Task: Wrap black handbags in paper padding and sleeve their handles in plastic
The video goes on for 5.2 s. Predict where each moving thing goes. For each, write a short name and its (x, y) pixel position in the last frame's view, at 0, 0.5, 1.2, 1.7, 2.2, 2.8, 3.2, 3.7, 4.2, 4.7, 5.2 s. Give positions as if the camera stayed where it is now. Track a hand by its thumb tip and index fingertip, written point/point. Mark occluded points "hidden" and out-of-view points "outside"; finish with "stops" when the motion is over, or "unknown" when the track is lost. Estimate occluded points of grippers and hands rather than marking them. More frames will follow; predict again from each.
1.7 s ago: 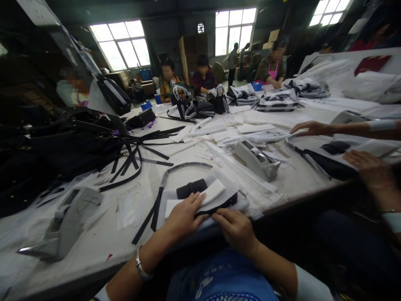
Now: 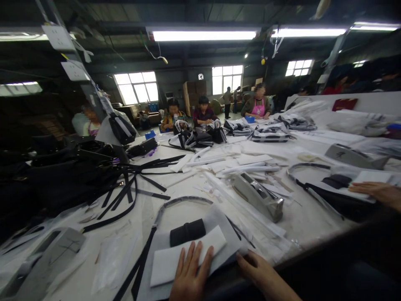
black handbag with paper cover: (190, 245) (185, 245) (179, 234) (178, 234) (178, 234) (176, 232) (178, 234) (183, 237) (177, 240) stops
white foam pad: (189, 256) (180, 254) (163, 243) (162, 243) (161, 244) (160, 244) (173, 237) (185, 243) (179, 248) stops
translucent paper strip: (235, 209) (235, 209) (235, 209) (235, 209) (242, 230) (220, 277) (212, 283) (192, 215) (194, 211) (195, 208) (187, 203)
left hand: (195, 267)/(212, 250) (193, 268)/(201, 246) (176, 250)/(173, 227) (177, 249)/(172, 227) (177, 248)/(172, 227) (176, 248)/(168, 227) (180, 253)/(185, 229) (196, 255)/(205, 238) (191, 261)/(200, 245) stops
right hand: (236, 252)/(228, 248) (224, 237)/(218, 231) (232, 223)/(232, 222) (231, 223)/(233, 221) (232, 226)/(227, 220) (207, 263)/(206, 254) (196, 237)/(188, 234) (201, 208)/(199, 209) unknown

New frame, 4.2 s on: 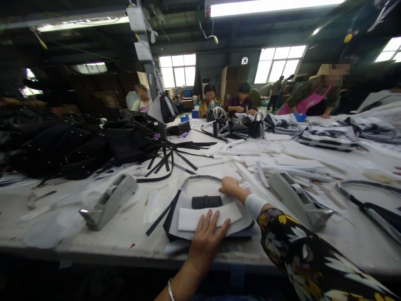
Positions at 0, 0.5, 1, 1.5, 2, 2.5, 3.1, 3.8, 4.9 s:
translucent paper strip: (233, 188) (228, 189) (232, 177) (243, 218) (252, 225) (256, 227) (259, 217) (248, 213) (248, 231)
left hand: (219, 230)/(230, 220) (219, 230)/(229, 220) (218, 229)/(229, 219) (218, 229)/(226, 218) (223, 242)/(229, 216) (229, 231)/(231, 217) (238, 237)/(235, 217) (232, 229)/(236, 219) (231, 231)/(236, 219)

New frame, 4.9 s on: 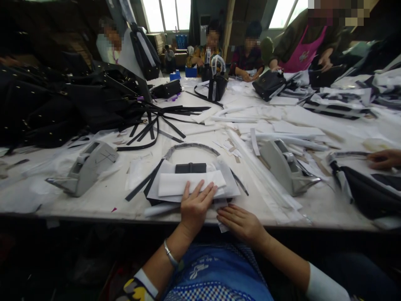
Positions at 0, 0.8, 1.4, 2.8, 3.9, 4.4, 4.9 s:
translucent paper strip: (221, 205) (221, 209) (222, 211) (222, 212) (225, 220) (218, 182) (217, 180)
right hand: (229, 223)/(218, 218) (229, 230)/(219, 227) (226, 211)/(228, 217) (223, 213)/(224, 215) (238, 237)/(220, 234) (221, 181)/(213, 181) (213, 179)/(215, 179)

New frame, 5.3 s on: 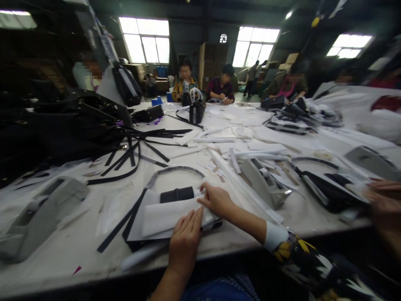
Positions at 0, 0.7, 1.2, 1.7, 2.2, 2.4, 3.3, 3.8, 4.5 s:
piece of clear tape: hidden hidden (298, 199) (292, 214) (203, 206) (198, 206) (199, 206) (198, 207) hidden
left hand: (197, 224)/(204, 210) (196, 226)/(203, 211) (198, 225)/(203, 212) (198, 225)/(204, 211) (197, 224)/(203, 212) (199, 224)/(203, 211) (201, 225)/(205, 218) stops
right hand: (201, 200)/(202, 193) (266, 173)/(271, 180) (302, 194)/(299, 201) (297, 215)/(293, 212) (211, 210)/(215, 211) (204, 205)/(204, 207) (198, 204)/(200, 192) (191, 182)/(191, 179) (197, 199)/(198, 195)

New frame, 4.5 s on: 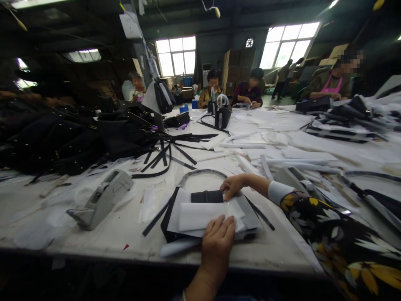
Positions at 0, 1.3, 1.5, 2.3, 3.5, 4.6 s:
white foam pad: (210, 216) (210, 216) (210, 216) (217, 208) (216, 210) (214, 205)
translucent paper strip: (234, 209) (238, 209) (238, 207) (245, 202) (243, 197) (238, 191)
translucent paper strip: hidden (315, 245) (315, 245) (315, 245) (315, 245) (298, 237)
left hand: (233, 230)/(237, 224) (229, 239)/(237, 223) (197, 238)/(211, 218) (200, 235)/(207, 217) (198, 237)/(208, 222) (194, 235)/(202, 217)
right hand: (226, 203)/(226, 200) (238, 238)/(229, 215) (241, 236)/(229, 219) (231, 251)/(228, 238) (296, 214)/(291, 215) (282, 225)/(277, 225)

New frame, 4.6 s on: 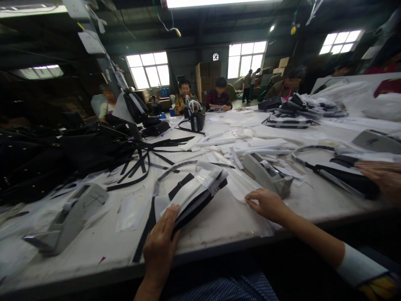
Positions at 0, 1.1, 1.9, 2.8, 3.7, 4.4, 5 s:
black handbag with paper cover: (188, 196) (188, 196) (183, 191) (185, 187) (185, 183) (194, 187) (192, 200)
white foam pad: (189, 195) (189, 194) (183, 187) (184, 185) (185, 182) (195, 186) (196, 203)
translucent paper strip: (208, 178) (208, 177) (202, 172) (203, 171) (203, 168) (213, 177) hidden
translucent paper strip: (249, 199) (251, 201) (211, 229) (206, 208) (212, 230) (183, 249) (166, 183)
left hand: (173, 227)/(177, 207) (173, 228)/(176, 206) (171, 222)/(167, 203) (172, 220)/(171, 200) (175, 215)/(172, 196) (181, 217)/(185, 198) (185, 226)/(193, 213)
right hand: (249, 200)/(247, 202) (245, 186)/(243, 188) (198, 233)/(193, 207) (221, 174)/(220, 167) (189, 223)/(181, 208) (185, 239)/(180, 232) (174, 181)/(180, 181)

